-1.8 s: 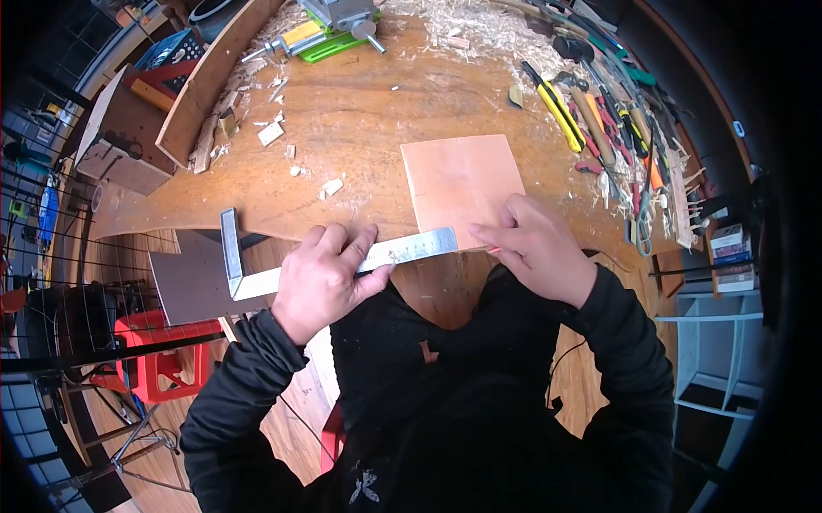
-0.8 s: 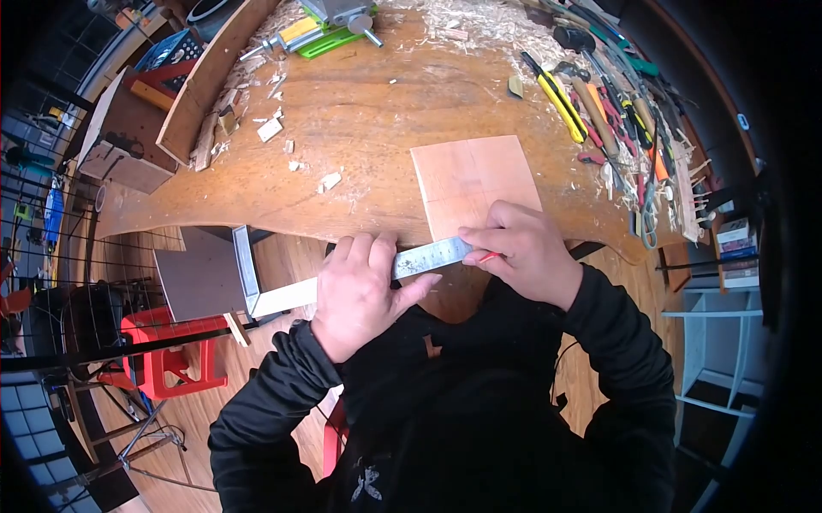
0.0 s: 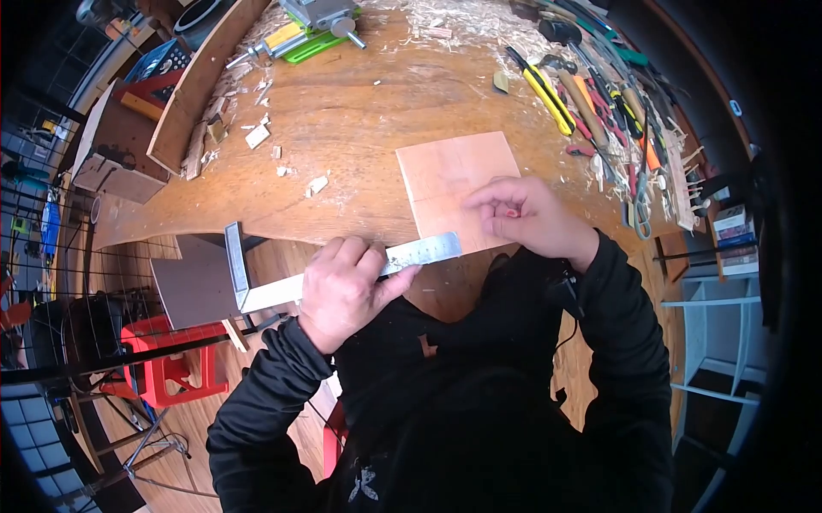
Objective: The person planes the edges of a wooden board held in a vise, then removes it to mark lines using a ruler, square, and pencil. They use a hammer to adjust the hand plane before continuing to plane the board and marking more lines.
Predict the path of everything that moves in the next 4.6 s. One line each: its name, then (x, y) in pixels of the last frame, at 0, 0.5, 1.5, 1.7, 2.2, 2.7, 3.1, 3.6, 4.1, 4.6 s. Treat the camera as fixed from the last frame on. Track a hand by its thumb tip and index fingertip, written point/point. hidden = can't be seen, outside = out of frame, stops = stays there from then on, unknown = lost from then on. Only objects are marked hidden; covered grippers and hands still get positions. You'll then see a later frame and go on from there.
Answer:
red pencil: (506, 214) (501, 219) (474, 229) (474, 229) (472, 229) (472, 228) (472, 229) (473, 229) (473, 229) (479, 225)
right hand: (486, 232)/(464, 212) (478, 234)/(462, 211) (463, 251)/(457, 232) (463, 253)/(458, 233) (462, 252)/(457, 233) (463, 251)/(457, 232) (463, 251)/(457, 233) (463, 250)/(458, 233) (463, 252)/(457, 233) (465, 241)/(459, 227)

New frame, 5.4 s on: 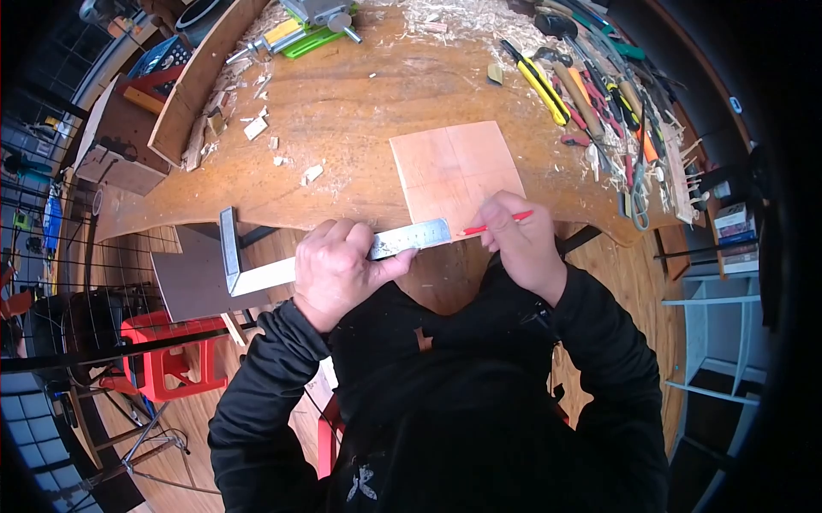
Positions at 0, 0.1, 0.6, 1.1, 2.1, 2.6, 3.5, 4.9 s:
steel try square: (276, 273) (277, 273) (277, 272) hidden hidden hidden (234, 254) (270, 224)
thin square wooden board: (459, 180) (459, 180) (459, 180) (459, 180) (459, 180) (459, 180) (459, 180) (488, 222)
red pencil: (496, 223) (492, 227) (487, 229) (495, 220) (486, 226) (485, 225) (532, 272) (525, 287)
right hand: (485, 202)/(477, 232) (476, 209)/(472, 237) (468, 213)/(466, 237) (475, 202)/(475, 232) (465, 208)/(467, 236) (463, 207)/(466, 236) (525, 250)/(509, 270) (504, 269)/(494, 301)

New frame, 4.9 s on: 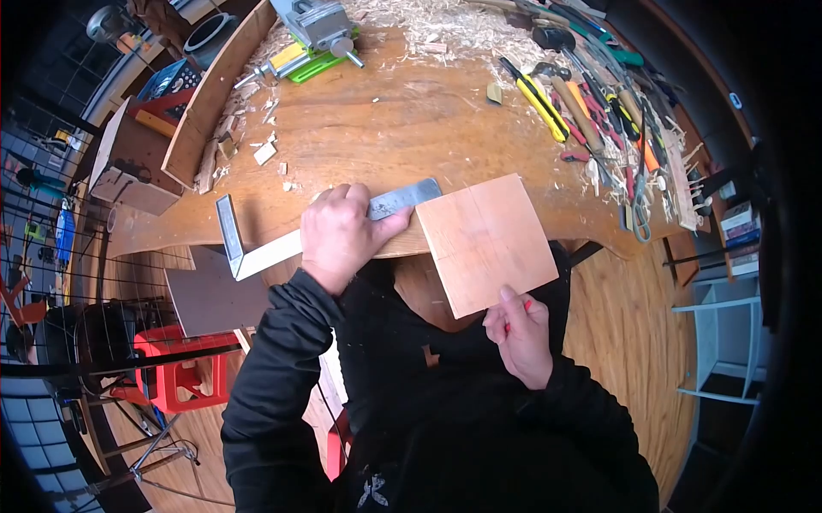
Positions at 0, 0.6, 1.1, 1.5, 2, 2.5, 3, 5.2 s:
red pencil: (525, 305) (525, 303) (526, 302) (526, 301) (503, 216) (478, 179) stops
left hand: (401, 210)/(360, 214) (403, 209)/(362, 213) (401, 208)/(368, 200) stops
right hand: (505, 288)/(496, 319) (504, 287)/(495, 319) (504, 286)/(494, 317) (503, 288)/(492, 315) (513, 171)/(490, 207) (453, 169)/(455, 181) (458, 170)/(458, 179) (453, 177)/(453, 188)

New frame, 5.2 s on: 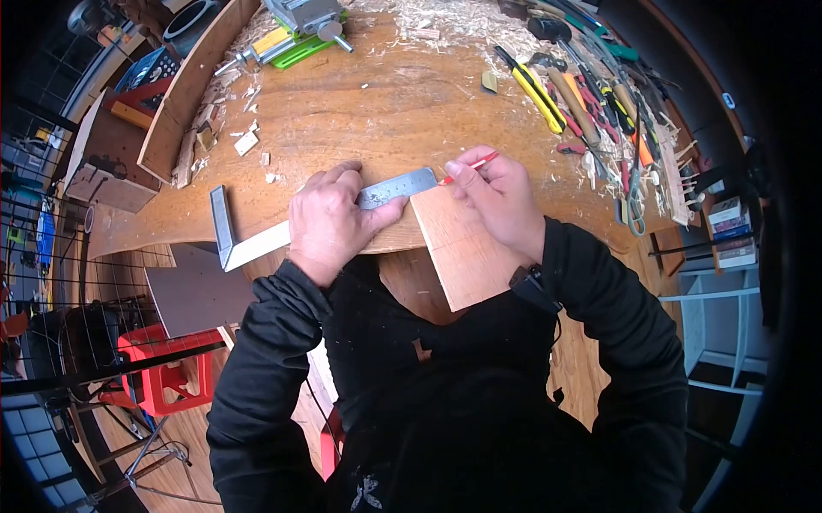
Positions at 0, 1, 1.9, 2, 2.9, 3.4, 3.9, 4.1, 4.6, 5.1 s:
steel try square: (271, 239) (270, 238) (271, 241) (269, 242) (245, 274) (254, 264) (252, 250) (266, 253) (290, 270) (291, 263)
thin square wooden board: (479, 239) (479, 239) (484, 233) (485, 224) (469, 176) (468, 183) (474, 182) (480, 194) (483, 189) (487, 189)
red pencil: (470, 168) (471, 167) (513, 296) (516, 290) (534, 137) (506, 124) (524, 234) (540, 247) (545, 239) (534, 233)
left hand: (398, 201)/(356, 190) (398, 201)/(357, 189) (394, 201)/(356, 189) (393, 201)/(356, 184) (365, 233)/(323, 225) (373, 231)/(333, 222) (375, 219)/(338, 199) (391, 227)/(355, 210) (420, 248)/(379, 238) (419, 250)/(378, 242)
right hand: (451, 167)/(449, 179) (450, 170)/(449, 172) (489, 295)/(482, 311) (487, 284)/(479, 299) (520, 146)/(510, 147) (494, 138)/(485, 132) (518, 247)/(509, 203) (531, 249)/(519, 209) (531, 246)/(523, 203) (542, 226)/(541, 203)

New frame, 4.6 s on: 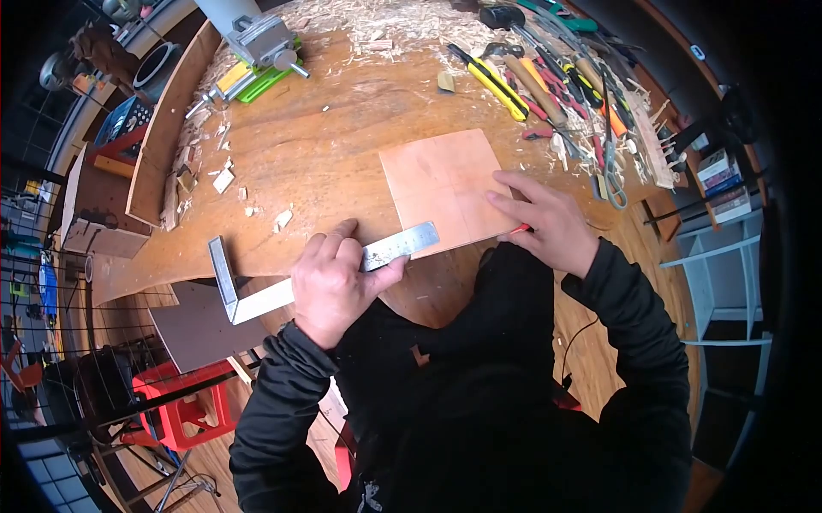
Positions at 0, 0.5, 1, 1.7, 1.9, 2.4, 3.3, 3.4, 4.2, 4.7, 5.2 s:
steel try square: (275, 296) (275, 290) (274, 290) (274, 287) (275, 287) (275, 288) (266, 291) (262, 293) (232, 280) (262, 246) (275, 238)
thin square wooden board: (448, 191) (449, 192) (449, 192) (449, 192) (449, 192) (449, 192) (449, 192) (449, 192) (458, 200) (478, 222) (480, 225)
red pencil: (520, 230) (505, 227) (486, 223) (477, 233) (474, 235) (474, 235) (577, 202) (581, 207) (516, 251) (534, 277) (537, 278)
left hand: (395, 258)/(353, 255) (395, 260)/(353, 259) (396, 261)/(354, 258) (396, 260)/(354, 257) (396, 260)/(355, 256) (395, 261)/(354, 256) (381, 258)/(343, 254) (374, 256)/(338, 251) (339, 224)/(299, 214) (384, 196)/(342, 200) (392, 192)/(354, 194)
right hand: (508, 239)/(491, 198) (512, 217)/(508, 195) (465, 206)/(463, 238) (450, 223)/(459, 247) (445, 227)/(456, 245) (444, 228)/(457, 244) (542, 177)/(518, 185) (553, 181)/(531, 185) (494, 233)/(481, 255) (517, 254)/(505, 279) (520, 257)/(509, 284)

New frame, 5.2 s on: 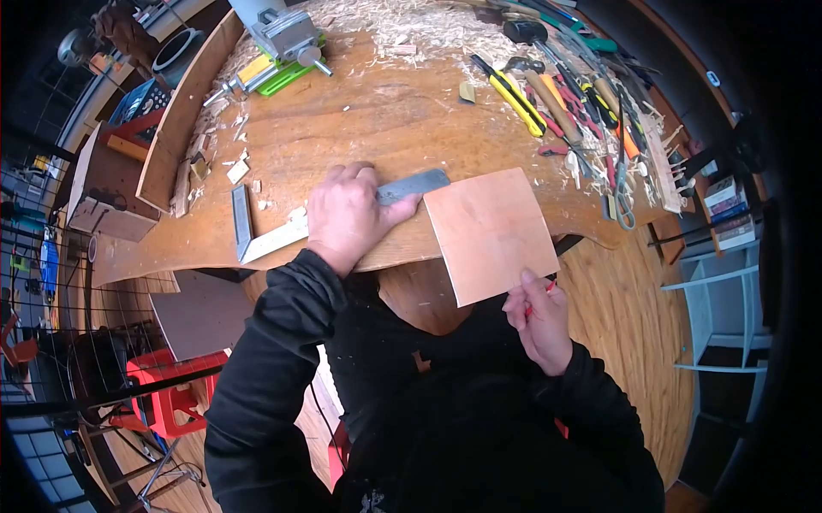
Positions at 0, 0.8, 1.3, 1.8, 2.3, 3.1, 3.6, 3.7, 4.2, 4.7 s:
red pencil: (543, 292) (542, 269) (483, 169) (484, 173) (483, 174) (482, 175) (482, 176) (481, 176) (489, 165) (497, 154)
right hand: (528, 271)/(515, 296) (551, 215)/(518, 250) (464, 148)/(464, 176) (467, 153)/(468, 181) (465, 156)/(468, 180) unknown

